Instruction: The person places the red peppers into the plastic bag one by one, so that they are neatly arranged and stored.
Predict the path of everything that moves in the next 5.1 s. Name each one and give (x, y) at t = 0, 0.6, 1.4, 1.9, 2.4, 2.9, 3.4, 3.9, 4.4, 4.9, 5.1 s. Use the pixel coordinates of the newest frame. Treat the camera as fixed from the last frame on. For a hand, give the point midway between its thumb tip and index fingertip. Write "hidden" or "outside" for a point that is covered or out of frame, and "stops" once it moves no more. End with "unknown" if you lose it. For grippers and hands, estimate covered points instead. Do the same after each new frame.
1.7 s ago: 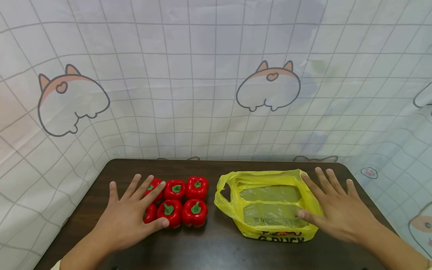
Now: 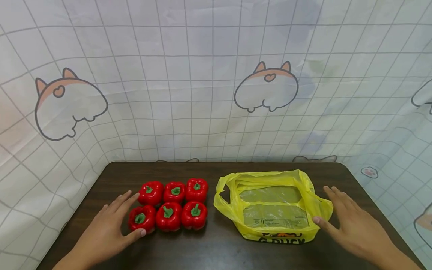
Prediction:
red bell pepper: (142, 219) (142, 219) (142, 219) (142, 219) (142, 221) (138, 222) (142, 216) (157, 212) (165, 209) (177, 207) (183, 206)
left hand: (146, 210) (142, 213) (142, 216) (141, 216) (142, 218) (137, 219) (142, 213) (154, 209) (162, 206) (174, 204) (179, 204)
right hand: (315, 200) (321, 200) (325, 201) (324, 204) stops

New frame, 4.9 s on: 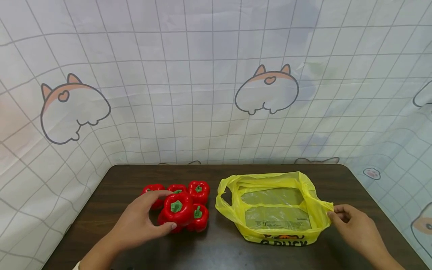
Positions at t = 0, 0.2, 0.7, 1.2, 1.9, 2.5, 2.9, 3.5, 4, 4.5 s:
red bell pepper: (178, 208) (184, 208) (197, 208) (206, 208) (217, 209) (227, 209) (234, 210) (244, 211) (251, 211) (254, 210)
left hand: (176, 206) (181, 205) (192, 207) (201, 207) (212, 205) (222, 206) (228, 207) (237, 207) (244, 206) (248, 207)

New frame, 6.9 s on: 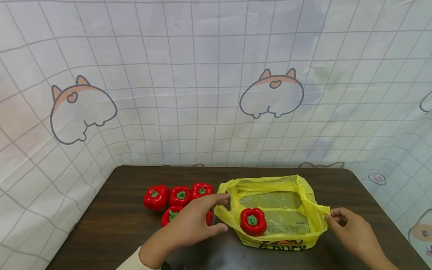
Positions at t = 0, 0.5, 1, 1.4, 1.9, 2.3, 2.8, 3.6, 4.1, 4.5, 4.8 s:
red bell pepper: (156, 198) (156, 198) (156, 198) (156, 198) (156, 198) (156, 198) (157, 197) (157, 184) (174, 181) (185, 180) (198, 180)
left hand: (227, 209) (200, 199) (175, 194) (162, 191) (156, 191) (155, 192) (156, 193) (154, 182) (171, 180) (182, 180) (194, 180)

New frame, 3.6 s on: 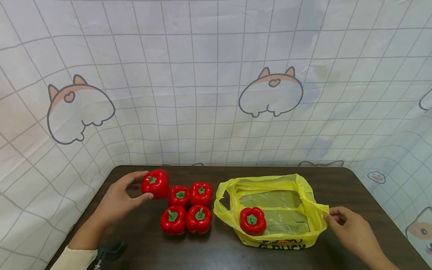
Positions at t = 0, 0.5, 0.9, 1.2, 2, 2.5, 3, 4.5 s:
red bell pepper: (155, 184) (173, 181) (184, 180) (197, 180) (225, 183) (238, 186) (247, 187) (249, 195)
left hand: (153, 182) (170, 180) (181, 180) (193, 179) (220, 181) (233, 182) (241, 184) (245, 191)

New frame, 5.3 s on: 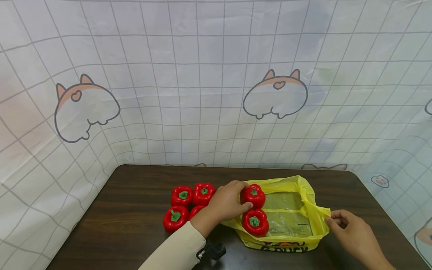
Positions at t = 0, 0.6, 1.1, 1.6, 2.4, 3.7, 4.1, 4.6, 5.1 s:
red bell pepper: (175, 219) (175, 219) (175, 219) (175, 219) (175, 219) (175, 219) (178, 222) (182, 216) (191, 210)
left hand: (248, 193) (249, 190) (241, 191) (228, 196) (193, 202) (177, 215) (175, 214) (175, 208) (182, 202)

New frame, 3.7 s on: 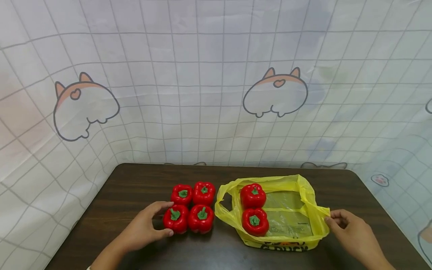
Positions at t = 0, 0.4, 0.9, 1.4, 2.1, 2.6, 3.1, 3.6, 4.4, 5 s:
red bell pepper: (176, 219) (176, 219) (178, 212) (186, 205) (215, 209) (235, 210) (252, 212) (260, 213) (270, 218) (278, 213)
left hand: (176, 214) (174, 213) (175, 207) (181, 201) (208, 203) (226, 203) (244, 205) (252, 207) (262, 209) (273, 207)

